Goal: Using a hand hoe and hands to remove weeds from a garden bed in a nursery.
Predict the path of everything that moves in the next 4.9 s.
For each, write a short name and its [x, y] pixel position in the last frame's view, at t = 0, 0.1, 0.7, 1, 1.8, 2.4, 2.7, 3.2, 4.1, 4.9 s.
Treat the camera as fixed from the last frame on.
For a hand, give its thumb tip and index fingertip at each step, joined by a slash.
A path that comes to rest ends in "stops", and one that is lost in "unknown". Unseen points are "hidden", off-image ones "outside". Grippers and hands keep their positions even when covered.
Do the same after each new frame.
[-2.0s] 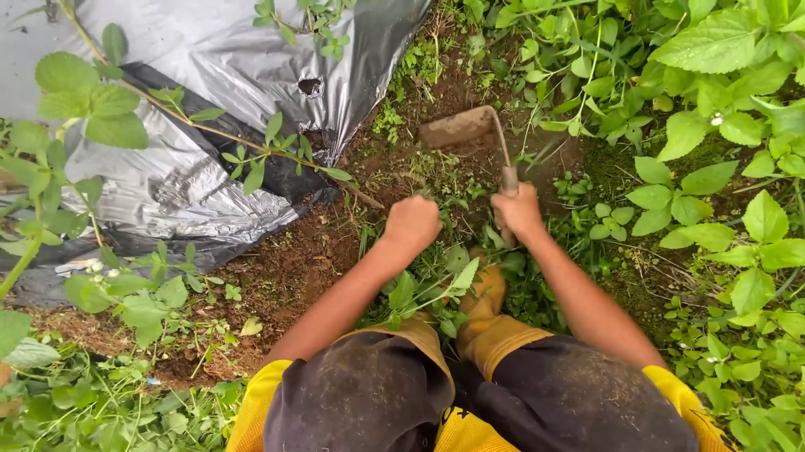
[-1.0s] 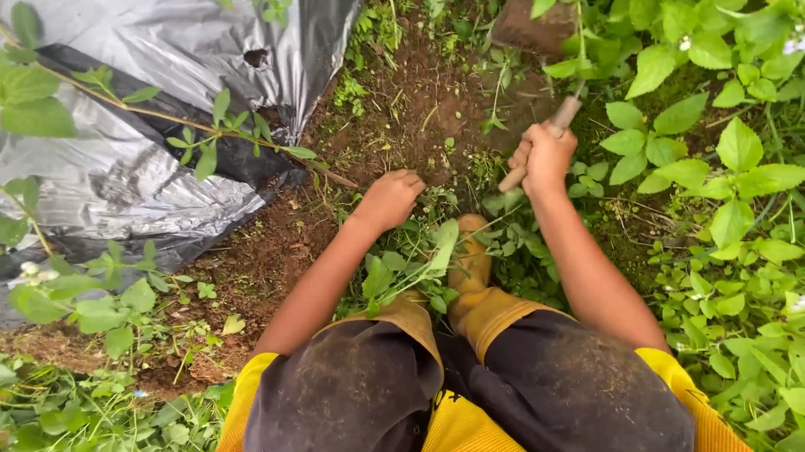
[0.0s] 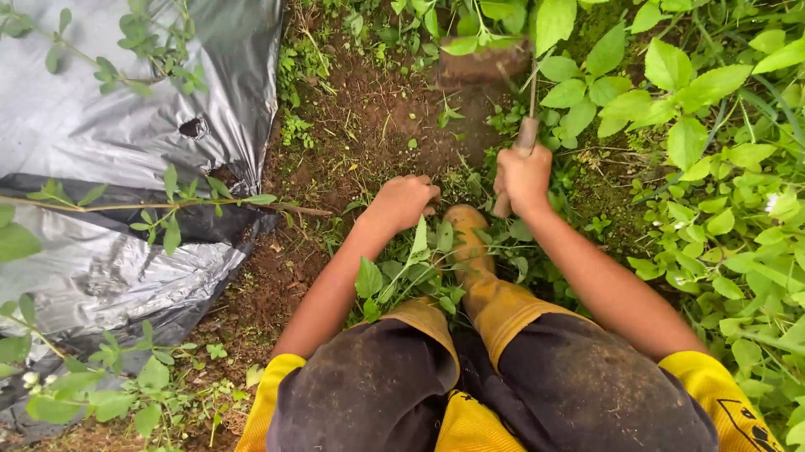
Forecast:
hand hoe with wooden handle: [532, 105] [505, 173] [532, 201] [545, 176] [534, 248] [487, 201] [470, 121] [469, 126] [458, 134] [470, 139]
bunch of loose green weeds: [409, 261] [413, 261] [441, 244] [464, 257] [452, 264] [425, 270] [416, 270] [416, 270] [416, 270] [427, 266]
left hand: [433, 215]/[435, 199] [435, 212]/[437, 195] [475, 218]/[470, 206] [464, 196]/[459, 188] [414, 233]/[419, 207] [399, 252]/[400, 238] [383, 207]/[369, 224] [372, 212]/[373, 225] [377, 226]/[376, 236] [391, 284]/[387, 291]
right hand: [503, 167]/[503, 169] [499, 214]/[498, 216] [517, 240]/[519, 246] [518, 222]/[518, 221] [514, 278]/[516, 277] [481, 244]/[483, 243] [444, 172]/[449, 174] [438, 180]/[446, 163] [435, 191]/[442, 195] [452, 194]/[455, 194]

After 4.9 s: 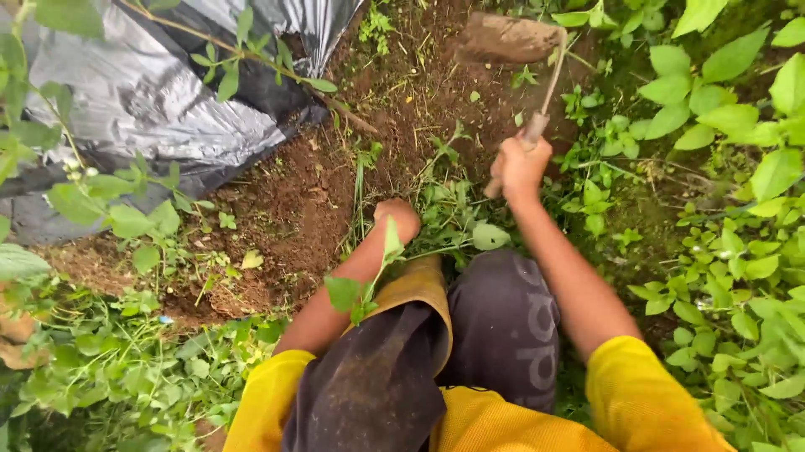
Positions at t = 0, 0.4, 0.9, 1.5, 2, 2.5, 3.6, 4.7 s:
hand hoe with wooden handle: [548, 98] [530, 108] [513, 105] [478, 126] [533, 102] [546, 139] [485, 239] [533, 237]
bunch of loose green weeds: [447, 216] [445, 210] [433, 210] [416, 205] [435, 208] [441, 206] [449, 312] [463, 270]
left hand: [405, 221]/[397, 226] [401, 202]/[394, 211] [406, 185]/[390, 203] [357, 157]/[357, 175] [414, 196]/[409, 195] [412, 207]/[421, 177] [408, 321]/[430, 290] [451, 241]/[464, 219]
right hand: [504, 150]/[508, 151] [496, 162]/[495, 165] [485, 163]/[486, 169] [455, 178]/[465, 185] [484, 158]/[493, 163] [513, 182]/[515, 183] [482, 290]/[482, 282] [506, 267]/[505, 265]

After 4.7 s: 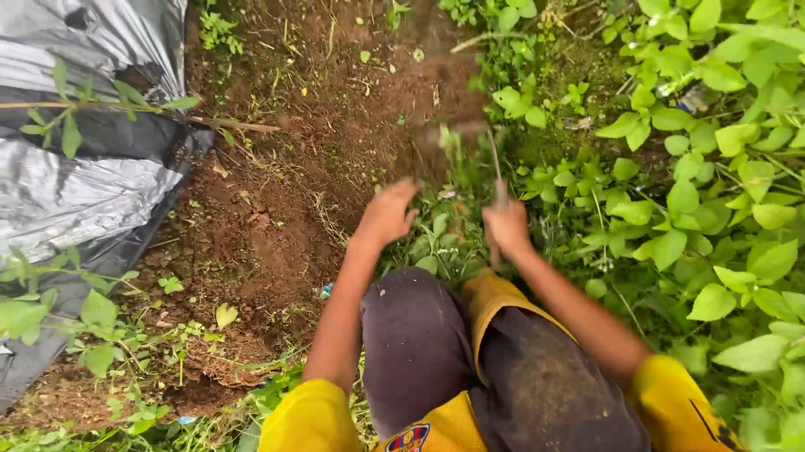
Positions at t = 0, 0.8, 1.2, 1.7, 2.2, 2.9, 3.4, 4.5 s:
hand hoe with wooden handle: [497, 166] [519, 222] [532, 155] [518, 171] [489, 144] [450, 232] [441, 229] [463, 201]
bunch of loose green weeds: [447, 232] [458, 252] [453, 273] [450, 277] [452, 291] [437, 294] [438, 302] [428, 291]
left hand: [418, 209]/[420, 182] [427, 266]/[422, 223] [416, 274]/[423, 240] [408, 288]/[425, 273] [403, 303]/[416, 293] [407, 278]/[400, 268] [408, 292]/[411, 278] [388, 278]/[397, 264]
right hand: [487, 208]/[486, 207] [513, 264]/[515, 262] [503, 210]/[508, 208] [493, 224]/[496, 228] [470, 197]/[471, 197] [454, 264]/[456, 249] [452, 258]/[450, 242] [473, 251]/[473, 245]

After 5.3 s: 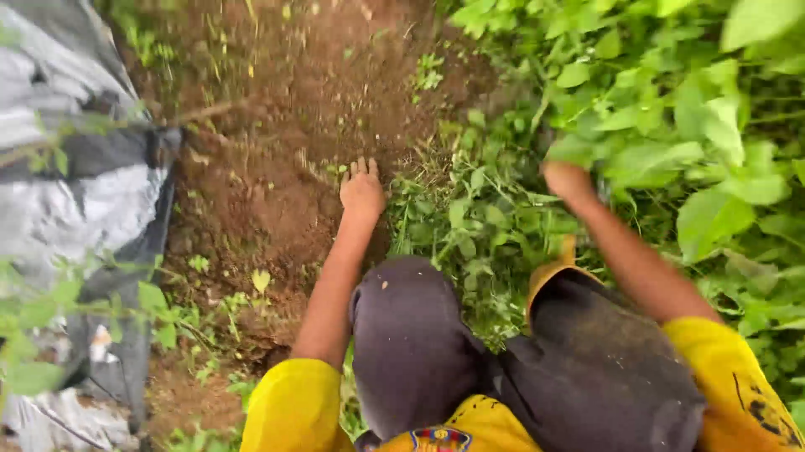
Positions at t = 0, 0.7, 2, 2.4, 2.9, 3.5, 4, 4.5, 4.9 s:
hand hoe with wooden handle: [537, 146] [661, 208] outside [596, 122] [594, 117] [560, 95] [571, 50] [550, 69] [548, 104]
bunch of loose green weeds: [468, 220] [468, 220] [478, 196] [477, 194] [476, 197] [474, 212] [472, 208] [467, 214] [464, 209]
left hand: [391, 199]/[372, 161] [389, 198]/[379, 168] [536, 89]/[532, 87] [510, 97]/[506, 97] [497, 105]/[503, 92] [479, 156]/[481, 144] [473, 159]/[473, 146] [476, 173]/[473, 170] [470, 166]/[463, 167]
right hand: [539, 169]/[546, 151] [641, 245]/[660, 261] [702, 151]/[703, 171] [561, 171]/[567, 170] [566, 159]/[573, 161] [544, 139]/[545, 140] [543, 99]/[546, 93] [532, 120]/[532, 116] [537, 149]/[538, 145]

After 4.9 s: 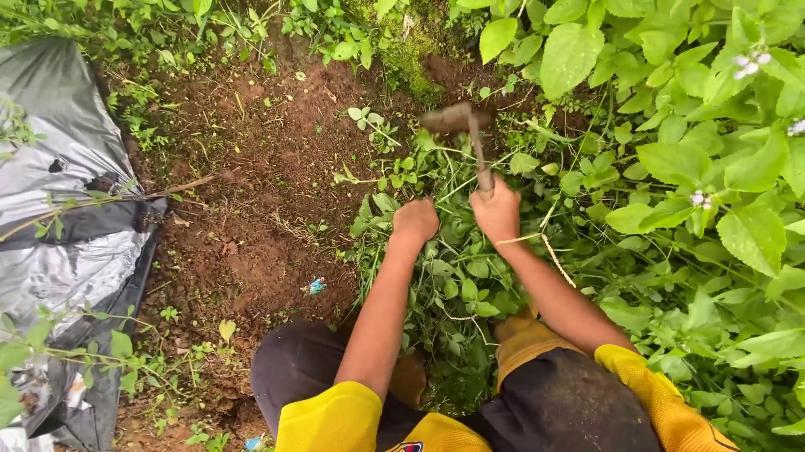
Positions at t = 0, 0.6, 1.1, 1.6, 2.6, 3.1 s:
hand hoe with wooden handle: [479, 153] [543, 144] [604, 170] [550, 123] [518, 141] [493, 117]
bunch of loose green weeds: [447, 257] [450, 252] [444, 250] [455, 254] [443, 245] [442, 239]
left hand: [428, 214]/[425, 215] [418, 208]/[413, 206] [397, 226]/[386, 234] [426, 284]/[423, 274] [401, 194]/[409, 183] [406, 197]/[406, 196]
right hand: [477, 193]/[476, 190] [506, 192]/[510, 188] [539, 201]/[544, 207] [507, 176]/[511, 165] [498, 187]/[500, 190] [481, 162]/[482, 163]

